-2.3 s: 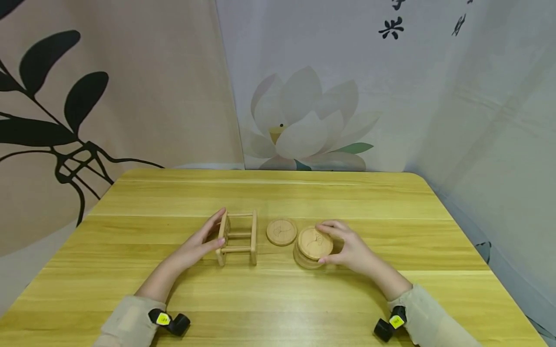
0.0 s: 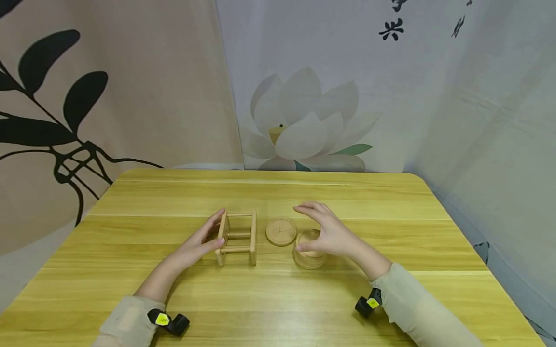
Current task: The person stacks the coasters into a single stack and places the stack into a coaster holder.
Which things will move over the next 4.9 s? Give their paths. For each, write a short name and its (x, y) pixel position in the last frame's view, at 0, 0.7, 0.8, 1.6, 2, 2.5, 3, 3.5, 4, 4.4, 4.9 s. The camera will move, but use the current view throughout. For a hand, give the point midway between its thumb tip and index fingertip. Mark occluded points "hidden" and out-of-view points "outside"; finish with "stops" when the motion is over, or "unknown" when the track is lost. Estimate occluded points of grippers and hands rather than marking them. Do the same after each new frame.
right hand: (289, 227) (273, 226) (272, 226) (269, 228) (270, 229) (269, 232) (270, 233) (269, 233) (269, 232) (269, 233) (268, 226)

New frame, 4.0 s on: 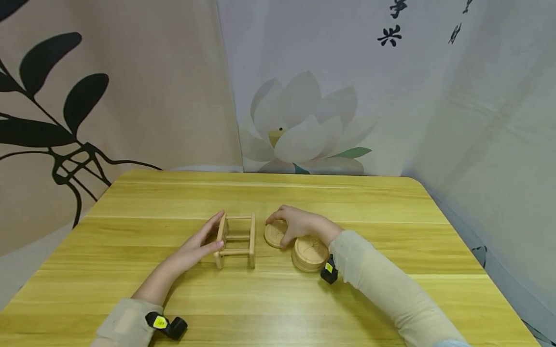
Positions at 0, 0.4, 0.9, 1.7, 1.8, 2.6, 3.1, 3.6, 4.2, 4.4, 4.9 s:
round wooden coaster: (279, 233) (279, 233) (277, 228) (286, 215) (287, 215) (297, 223) (309, 233) (313, 240) (314, 245) stops
right hand: (268, 235) (268, 236) (267, 228) (275, 217) (276, 216) (286, 224) (296, 233) (301, 240) (303, 245) stops

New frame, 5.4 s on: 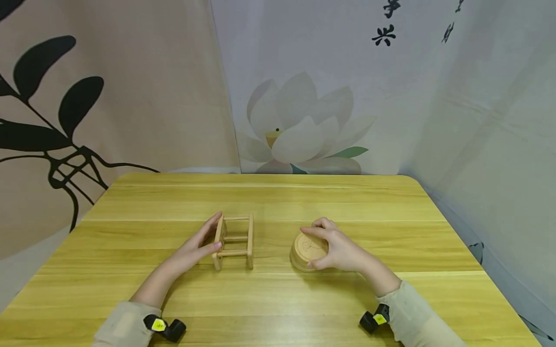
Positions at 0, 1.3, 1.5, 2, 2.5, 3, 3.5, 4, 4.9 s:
left hand: (215, 227) (211, 219) (212, 217) (227, 219) (256, 228) (281, 233) (293, 239) (294, 239) (300, 241)
right hand: (299, 246) (313, 239) (315, 239) (318, 241) (322, 247) (323, 249) (319, 251) (314, 253) (309, 251)

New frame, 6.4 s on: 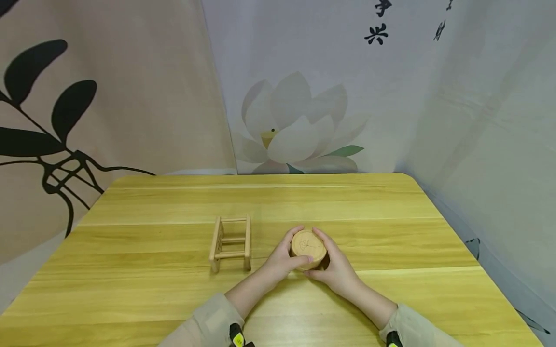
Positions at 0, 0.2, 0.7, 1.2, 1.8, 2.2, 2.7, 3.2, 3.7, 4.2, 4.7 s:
stack of wooden coasters: (308, 250) (308, 249) (308, 249) (308, 248) (307, 244) (308, 241) (311, 239) (311, 236) (313, 233) (314, 234) (317, 236)
left hand: (303, 241) (303, 241) (302, 240) (302, 239) (299, 234) (299, 230) (300, 229) (297, 226) (299, 224) (300, 226) (304, 228)
right hand: (304, 250) (305, 250) (303, 250) (304, 249) (308, 244) (310, 241) (311, 239) (309, 235) (304, 231) stops

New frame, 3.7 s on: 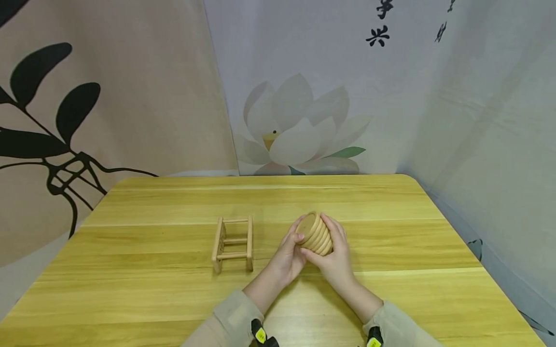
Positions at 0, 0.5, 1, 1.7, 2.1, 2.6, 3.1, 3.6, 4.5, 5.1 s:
stack of wooden coasters: (314, 234) (316, 235) (319, 237) (320, 239) (319, 239) (319, 241) (315, 245) (310, 246) (285, 237) (268, 233)
left hand: (301, 225) (302, 227) (305, 229) (307, 232) (310, 232) (311, 235) (312, 239) (306, 240) (280, 231) (265, 228)
right hand: (305, 232) (305, 233) (307, 235) (306, 237) (306, 238) (305, 240) (301, 245) (294, 248) (268, 239) (250, 237)

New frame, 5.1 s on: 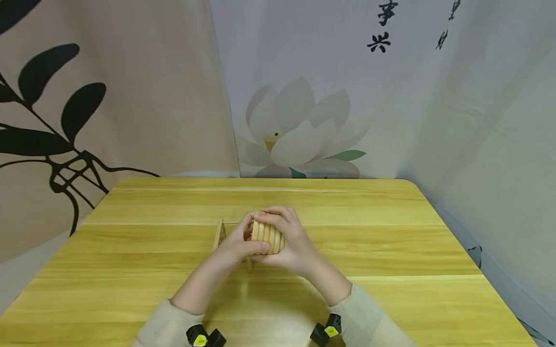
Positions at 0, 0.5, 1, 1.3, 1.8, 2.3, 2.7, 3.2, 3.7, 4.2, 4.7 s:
stack of wooden coasters: (268, 234) (254, 231) (242, 228) (237, 227) (230, 224) (226, 224) (228, 227) (230, 229) (230, 232) stops
left hand: (264, 230) (250, 226) (238, 223) (233, 219) (225, 216) (220, 216) (225, 220) (226, 220) (227, 224) stops
right hand: (249, 238) (235, 232) (223, 230) (218, 227) (212, 226) (208, 226) (211, 229) (212, 230) (213, 232) (213, 234) (212, 237)

